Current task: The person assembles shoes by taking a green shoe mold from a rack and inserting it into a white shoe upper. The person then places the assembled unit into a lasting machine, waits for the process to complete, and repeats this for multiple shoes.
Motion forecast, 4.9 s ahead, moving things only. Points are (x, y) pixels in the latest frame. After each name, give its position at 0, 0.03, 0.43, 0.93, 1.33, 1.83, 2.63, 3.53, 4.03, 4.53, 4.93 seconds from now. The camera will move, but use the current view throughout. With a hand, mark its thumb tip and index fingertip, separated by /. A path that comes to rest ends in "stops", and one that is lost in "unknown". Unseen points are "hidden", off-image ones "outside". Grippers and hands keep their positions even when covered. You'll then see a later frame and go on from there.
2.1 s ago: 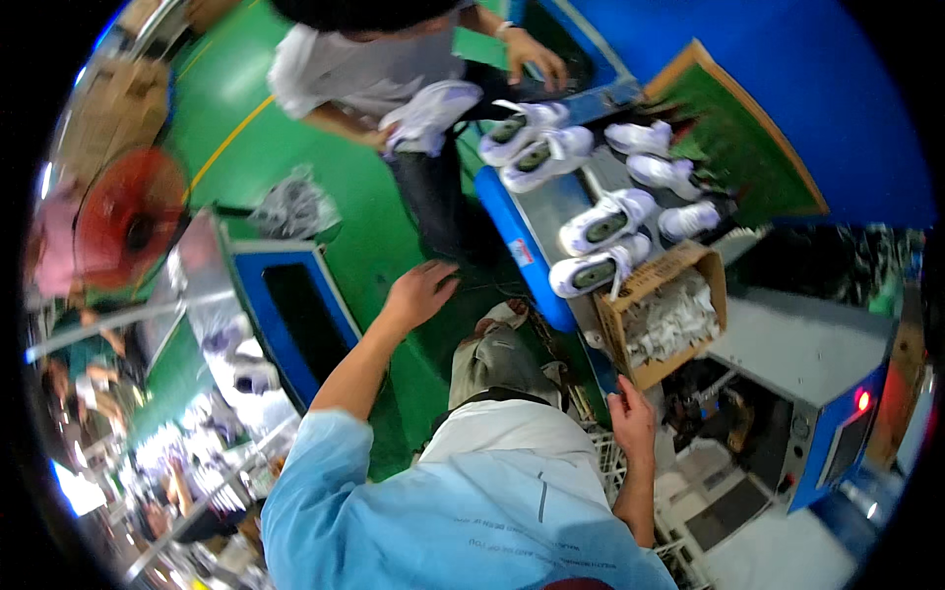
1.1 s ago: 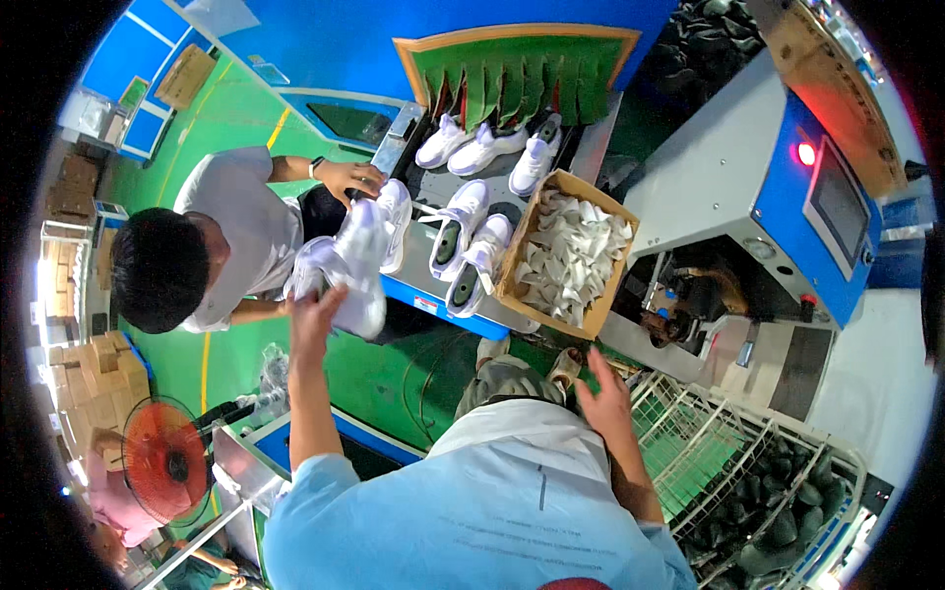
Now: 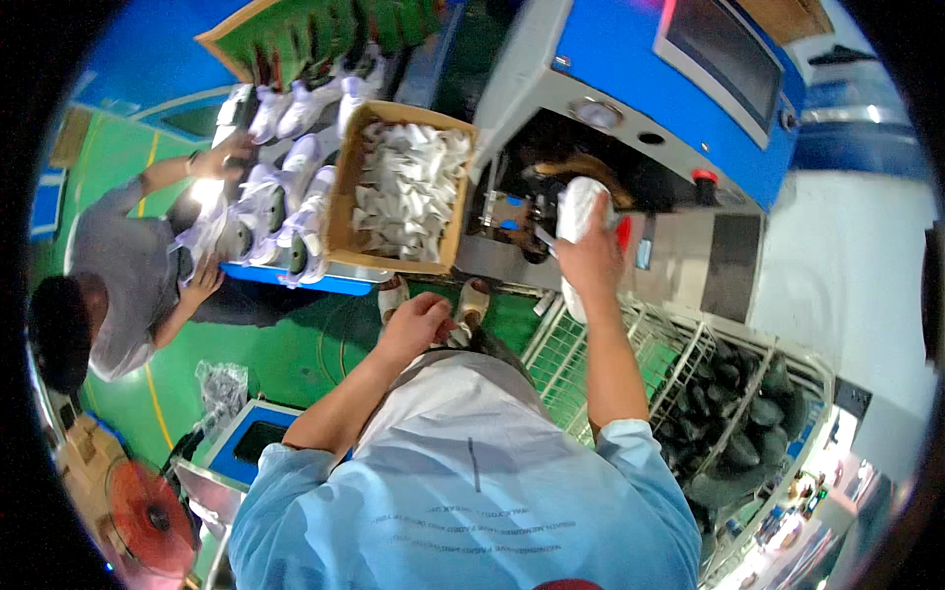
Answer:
white and lilac sneaker: (580, 236) (581, 230) (591, 218) (576, 326) (466, 326) (436, 327) (268, 281) (446, 343) (445, 334) (488, 315) (482, 351)
white and lilac sneaker: (246, 202) (246, 202) (246, 202) (246, 202) hidden hidden (270, 203) (587, 308) (582, 224) (597, 227) (548, 360)
green shoe mold: (189, 240) (189, 240) (189, 240) (189, 240) (570, 252) (698, 425) hidden hidden hidden hidden hidden
green shoe mold: (243, 224) (243, 224) (243, 224) hidden hidden hidden (263, 222) (570, 269) (571, 263) (571, 258) (572, 254)
left hand: (449, 304)/(453, 310) (448, 304)/(452, 308) (441, 277)/(444, 286) (544, 280)/(564, 314) (451, 307)/(450, 301) (409, 326)/(401, 321) (272, 239)/(257, 242) (447, 306)/(443, 297) (450, 291)/(443, 290) (527, 240)/(519, 260) (530, 292)/(533, 320)
right hand: (568, 244)/(608, 192) (569, 239)/(611, 191) (579, 228)/(617, 191) (557, 355)/(593, 312) (571, 290)/(584, 269) (686, 424)/(701, 433) (553, 340)/(559, 322) (594, 306)/(619, 271) (574, 226)/(613, 190) (580, 241)/(626, 218) (555, 361)/(583, 321)

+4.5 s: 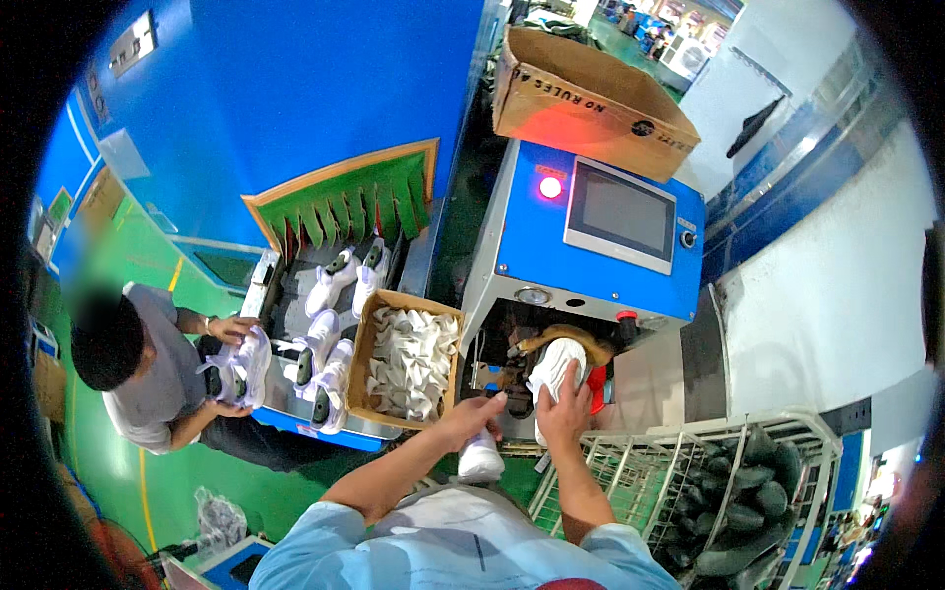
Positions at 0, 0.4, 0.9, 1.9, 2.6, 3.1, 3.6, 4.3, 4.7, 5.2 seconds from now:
white and lilac sneaker: (478, 457) (478, 490) (393, 477) (296, 564) hidden hidden hidden hidden hidden hidden
white and lilac sneaker: (557, 376) (531, 485) (439, 468) (317, 553) hidden hidden hidden hidden hidden hidden
white and lilac sneaker: (228, 376) (228, 376) (228, 376) (228, 376) (228, 376) (244, 357) (252, 364) (311, 379) (512, 454) (557, 397)
green shoe mold: (544, 405) (544, 402) (566, 467) hidden hidden hidden hidden hidden hidden hidden
left hand: (502, 395)/(500, 413) (513, 438)/(520, 462) (405, 444)/(410, 454) (325, 570)/(319, 570) (259, 574)/(258, 573) (256, 381)/(241, 377) (265, 382)/(256, 381) (293, 364)/(305, 364) (413, 428)/(443, 455) (450, 446)/(457, 452)
right hand: (546, 390)/(578, 363) (539, 487)/(559, 451) (561, 504)/(586, 486) (573, 437)/(583, 420) (422, 440)/(420, 417) (476, 499)/(481, 478) (443, 477)/(447, 454) (415, 470)/(423, 428) (515, 467)/(539, 413) (543, 396)/(591, 359)

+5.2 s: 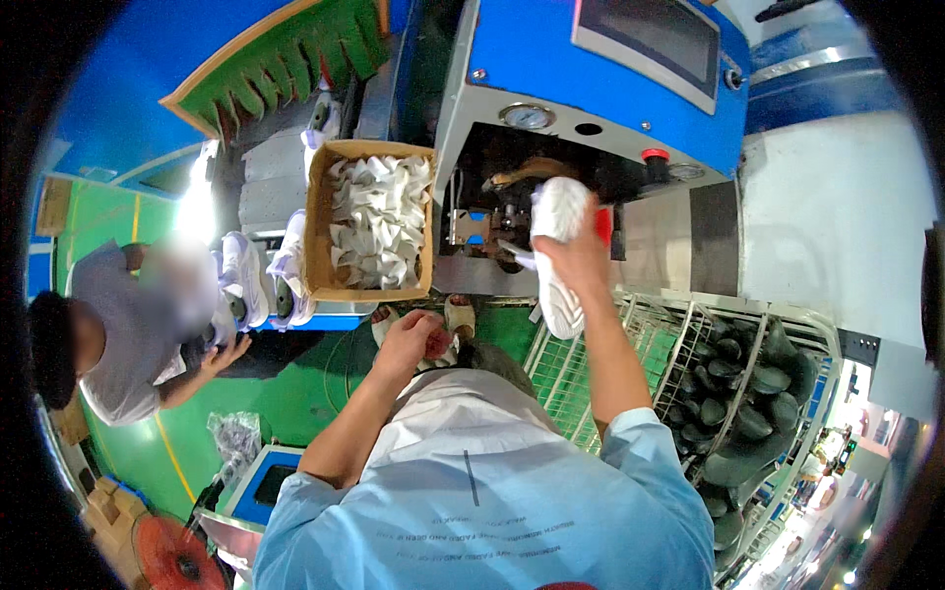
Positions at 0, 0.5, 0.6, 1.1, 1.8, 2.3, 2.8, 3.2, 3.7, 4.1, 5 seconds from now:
white and lilac sneaker: (561, 251) (536, 201) (545, 201) (477, 339) (392, 364) (299, 412) (301, 351) (257, 446) (389, 376) (418, 360) (444, 344)
white and lilac sneaker: (292, 268) (292, 268) (292, 268) (292, 268) (292, 268) (292, 268) (294, 268) (259, 371) (514, 333) (575, 266) (550, 319)
green shoe mold: hidden hidden hidden (537, 259) (791, 478) hidden hidden hidden hidden hidden hidden
green shoe mold: (282, 295) (282, 295) (282, 295) (282, 295) (282, 295) (282, 295) (287, 292) (228, 380) (476, 307) (486, 299) (508, 281)
left hand: (435, 315)/(443, 321) (394, 303)/(394, 303) (398, 291)/(400, 293) (472, 295)/(489, 315) (364, 366)/(362, 353) (300, 403)/(285, 389) (304, 307)/(292, 314) (251, 384)/(263, 400) (384, 323)/(387, 329) (412, 307)/(412, 314) (491, 294)/(467, 273)
right hand: (543, 248)/(600, 204) (521, 227)/(577, 184) (522, 228)/(581, 188) (488, 366)/(525, 303) (762, 497)/(804, 480) (795, 375)/(810, 359) (789, 371)/(804, 337) (393, 369)/(369, 335) (516, 335)/(534, 274) (568, 250)/(607, 212) (548, 301)/(555, 259)

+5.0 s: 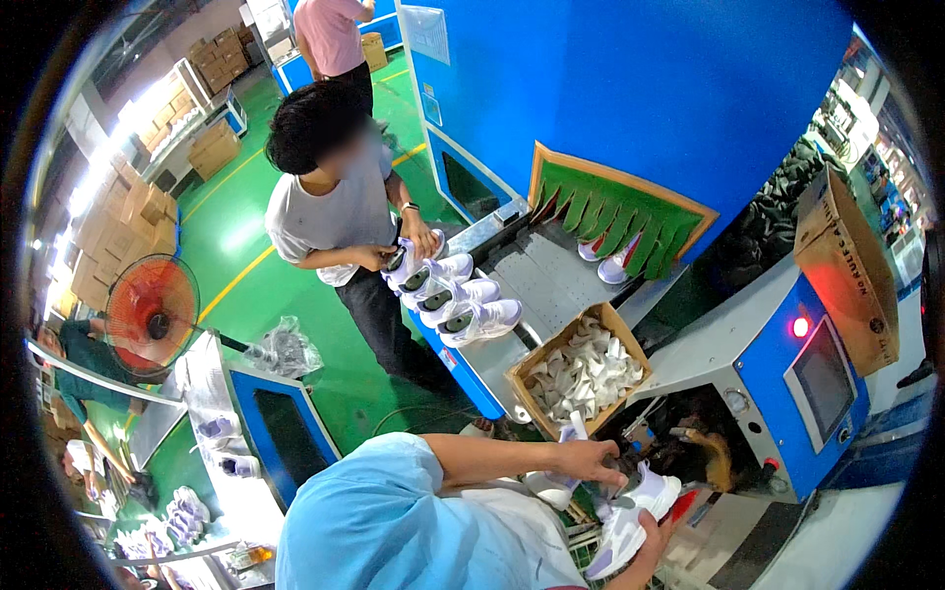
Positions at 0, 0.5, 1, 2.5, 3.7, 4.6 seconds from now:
white and lilac sneaker: (552, 484) (556, 498) (583, 520) (540, 505) (512, 483) (210, 448)
white and lilac sneaker: (632, 524) (617, 532) (662, 512) (573, 541) (539, 496) (235, 463)
green shoe mold: (631, 482) (632, 493) hidden (653, 495) hidden hidden
left hand: (618, 480)/(608, 457) (598, 517)/(590, 509) (625, 501)/(627, 496) (600, 509)/(576, 515) (536, 479)/(523, 472) (244, 476)/(236, 473)
right hand: (641, 512)/(662, 493) (627, 534)/(631, 518) (671, 496)/(711, 489) (628, 522)/(637, 514) unknown

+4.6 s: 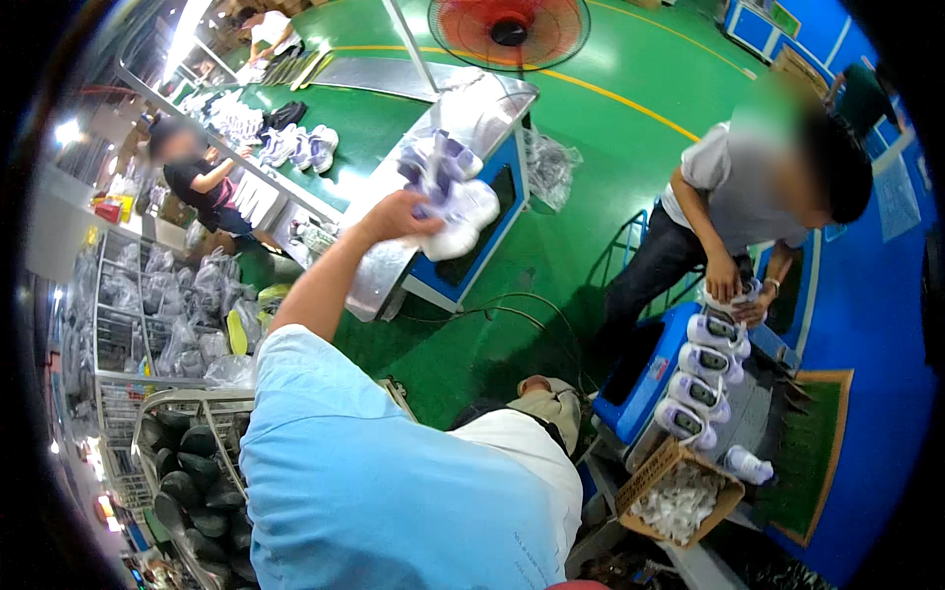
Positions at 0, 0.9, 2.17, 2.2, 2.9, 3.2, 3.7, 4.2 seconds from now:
white and lilac sneaker: hidden (736, 409) outside outside outside outside outside (614, 579)
green shoe mold: hidden (699, 394) outside outside outside outside outside (546, 575)
left hand: (439, 227)/(430, 211) (691, 402)/(697, 387) (603, 579)/(589, 574) (601, 576)/(586, 571) (621, 535)/(607, 529) (629, 537)/(615, 531) (589, 569)/(561, 569) (621, 515)/(617, 511)
right hand: (621, 547)/(627, 536) (547, 540)/(562, 543) outside outside outside outside (551, 582)/outside (530, 573)/(523, 583)

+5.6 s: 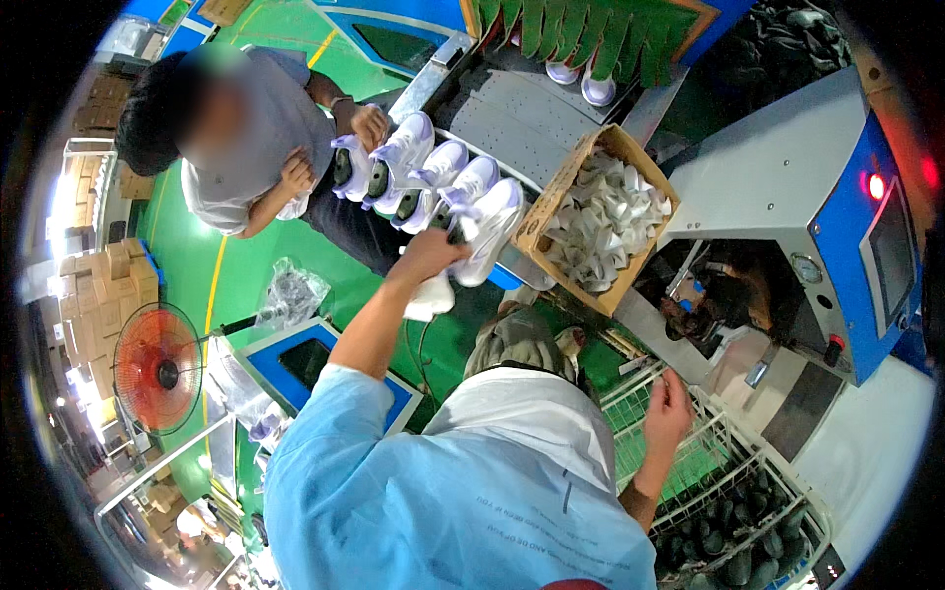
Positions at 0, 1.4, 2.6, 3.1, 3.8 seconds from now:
white and lilac sneaker: (428, 295) (588, 359) (566, 356) (558, 334) (381, 340)
white and lilac sneaker: (489, 230) (723, 327) (606, 368) (587, 349) (428, 350)
green shoe mold: (458, 235) hidden (708, 340) (619, 584) hidden
left hand: (466, 254)/(445, 251) (604, 320)/(600, 316) (612, 327)/(607, 329) (591, 313)/(587, 319) (428, 380)/(415, 365)
right hand: (661, 385)/(673, 369) (723, 316)/(761, 299) (696, 368)/(706, 350) (608, 573)/(606, 589) (699, 429)/(708, 420)

